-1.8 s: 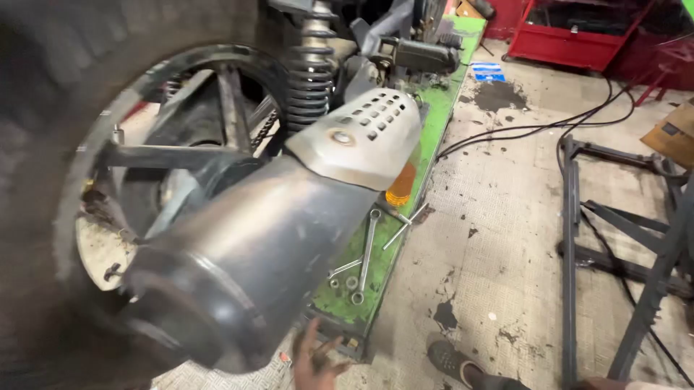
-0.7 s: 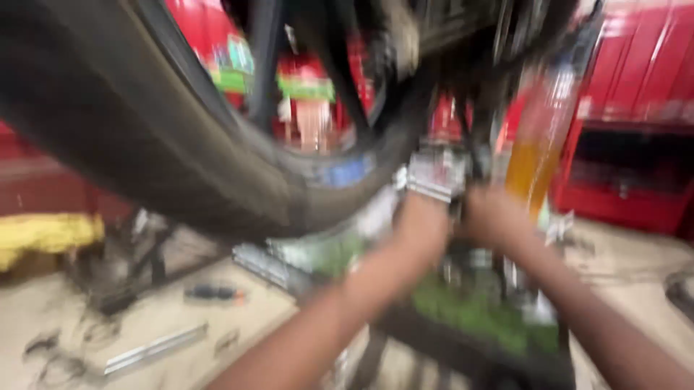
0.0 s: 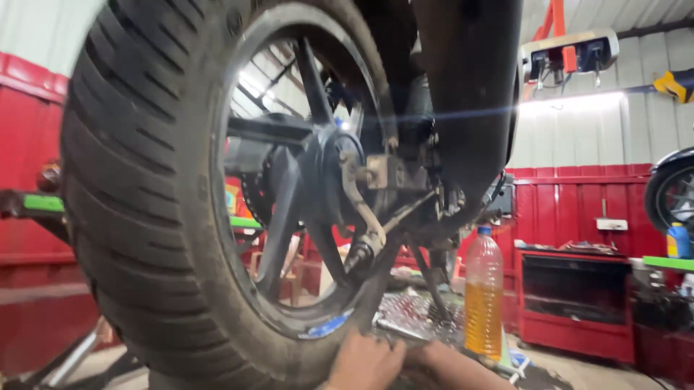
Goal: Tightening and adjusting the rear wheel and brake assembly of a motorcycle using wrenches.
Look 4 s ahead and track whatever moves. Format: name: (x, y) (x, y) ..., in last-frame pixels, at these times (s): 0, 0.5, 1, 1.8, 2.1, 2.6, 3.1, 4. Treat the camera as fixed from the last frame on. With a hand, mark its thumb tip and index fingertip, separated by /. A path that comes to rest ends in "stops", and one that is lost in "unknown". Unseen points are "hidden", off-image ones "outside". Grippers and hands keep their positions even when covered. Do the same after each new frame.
long silver ring wrench with blue label: (399, 331) (406, 325) (418, 313) (423, 288) (430, 325) (426, 304) (385, 346) (420, 313)
left hand: (392, 363)/(390, 350) (375, 318)/(379, 317) (360, 311)/(338, 257) (349, 298)/(340, 267) (347, 291)/(337, 286) (337, 297)/(340, 290) outside (336, 269)/(345, 280)
right hand: (412, 380)/(395, 369) (390, 368)/(385, 345) (451, 331)/(445, 312) (460, 303)/(463, 285) (460, 340)/(463, 329) (462, 325)/(463, 296) (427, 353)/(426, 309) (380, 310)/(381, 285)

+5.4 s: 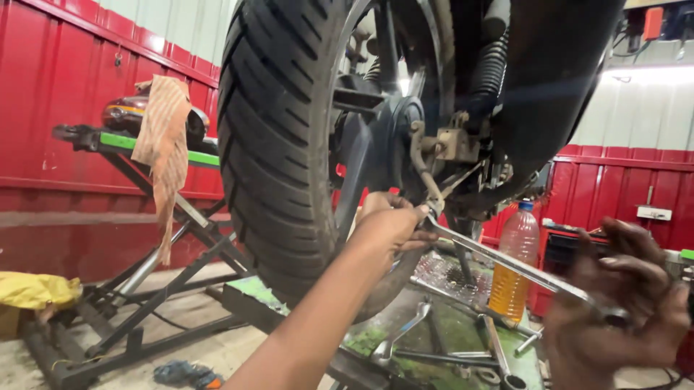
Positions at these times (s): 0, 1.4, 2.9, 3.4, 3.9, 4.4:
long silver ring wrench with blue label: (517, 266) (440, 137) (471, 274) (491, 249) (505, 246) (472, 266)
small dark brake adjuster nut: (426, 214) (411, 204) (415, 200) (432, 186) (456, 194) (435, 191)
left hand: (427, 203)/(413, 205) (403, 190)/(418, 201) (413, 193)/(401, 198) (418, 194)/(406, 197) (429, 208)/(418, 190) (422, 199)/(433, 188)
right hand: (683, 255)/(658, 269) outside (530, 305)/(523, 311) (553, 263)/(560, 278) (501, 261)/(521, 270) (482, 285)/(494, 306)

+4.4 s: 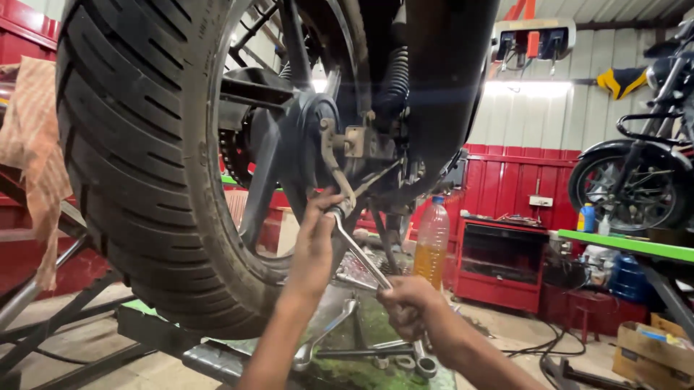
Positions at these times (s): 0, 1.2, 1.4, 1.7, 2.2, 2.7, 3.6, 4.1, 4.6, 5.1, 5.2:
long silver ring wrench with blue label: (380, 276) (350, 282) (358, 283) (361, 281) (395, 238) (393, 237) (382, 291) (347, 292) (362, 287) stops
small dark brake adjuster nut: (334, 212) (337, 215) (340, 218) (344, 216) (350, 215) (342, 216) hidden hidden (343, 223) stops
left hand: (332, 216)/(343, 204) (323, 214)/(337, 192) (324, 215)/(338, 199) (331, 215)/(341, 200) (334, 213)/(342, 202) (316, 188)/(337, 200) (367, 202)/(345, 209) (375, 188)/(356, 212) (337, 178)/(370, 213) (320, 234)/(369, 265) (320, 235)/(368, 264)
right hand: (389, 293)/(401, 311) (342, 312)/(341, 315) (348, 308)/(346, 309) (364, 291)/(359, 298) (405, 235)/(412, 243) (407, 245)/(424, 259) (387, 352)/(405, 346) (331, 342)/(342, 345) (353, 322)/(359, 319) (357, 329)/(365, 329) (355, 332)/(366, 331)

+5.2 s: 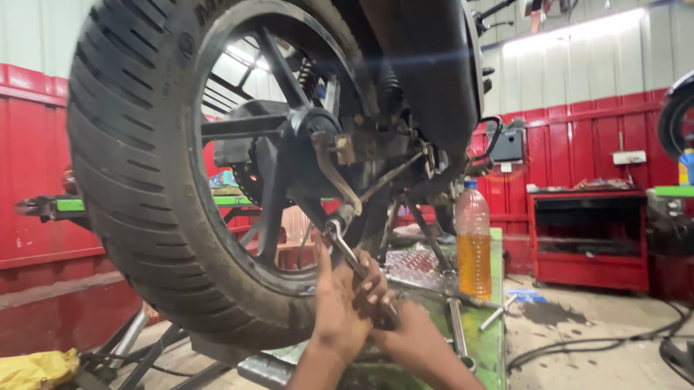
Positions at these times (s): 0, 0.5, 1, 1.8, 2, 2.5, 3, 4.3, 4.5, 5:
long silver ring wrench with blue label: (369, 283) (375, 290) (354, 288) (361, 283) (367, 283) (370, 282) (364, 284) (410, 242) (441, 242) (432, 238)
left hand: (313, 243)/(362, 264) (268, 173)/(306, 160) (264, 161)/(349, 167) (299, 158)/(357, 173) (313, 164)/(361, 186) (311, 162)/(358, 188) (308, 164)/(357, 193) (322, 160)/(366, 189) (332, 163)/(371, 191) (345, 165)/(372, 215)
right hand: (372, 332)/(386, 329) (368, 350)/(401, 346) (359, 324)/(369, 324) (364, 311)/(375, 311) (370, 298)/(377, 295) (373, 299)/(386, 297) (373, 306)/(380, 304) (406, 250)/(416, 245) (444, 191)/(457, 175) (430, 244)/(467, 253)

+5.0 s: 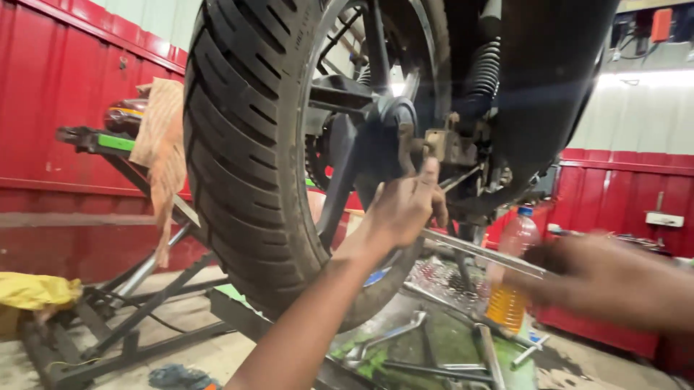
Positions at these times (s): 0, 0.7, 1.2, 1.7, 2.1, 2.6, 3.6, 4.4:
long silver ring wrench with blue label: (499, 259) (460, 267) (462, 285) (414, 292) (450, 286) (456, 286) (501, 283) (494, 159)
small dark brake adjuster nut: hidden (394, 222) (398, 221) (403, 220) (406, 219) (410, 223) (443, 220) (468, 217)
left hand: (433, 162)/(440, 221) (334, 194)/(395, 217) (358, 187)/(392, 228) (398, 183)/(408, 222) (381, 189)/(417, 215) (359, 162)/(419, 194) (366, 148)/(419, 192) (370, 163)/(417, 189)
right hand: (501, 265)/(532, 283) (476, 317)/(481, 292) (460, 349)/(478, 355) (392, 340)/(398, 344) (437, 333)/(453, 342) (470, 309)/(476, 325) (583, 319)/(558, 316) (540, 26)/(541, 65)

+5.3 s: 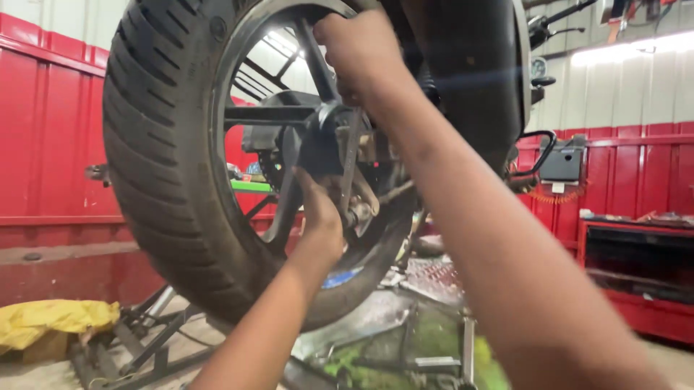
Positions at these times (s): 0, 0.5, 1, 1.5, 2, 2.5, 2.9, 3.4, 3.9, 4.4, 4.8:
long silver ring wrench with blue label: (351, 146) (405, 155) (388, 159) (432, 251) (388, 289) (400, 285) (425, 260) (385, 165) (325, 135) (369, 160) (378, 188)
small dark brake adjuster nut: (348, 220) (361, 220) (345, 222) (344, 223) (341, 225) (346, 220) (342, 219) (337, 218) (321, 209) (323, 217) hidden
left hand: (295, 173)/(344, 186) (313, 176)/(352, 197) (341, 218)/(356, 225) (356, 231)/(345, 226) (353, 240)/(341, 223) (350, 221)/(337, 215) (355, 173)/(375, 205) (315, 182)/(372, 180) (275, 187)/(315, 149) (278, 173)/(335, 158) (312, 147)/(376, 181)
right hand: (321, 27)/(324, 55) (413, 29)/(444, 81) (412, 10)/(431, 68) (567, 250)/(531, 279) (495, 351)/(455, 355) (499, 335)/(456, 340) (551, 267)/(505, 307) (425, 53)/(440, 97) (286, 33)/(305, 64) (394, 51)/(408, 88) (438, 99)/(428, 144)

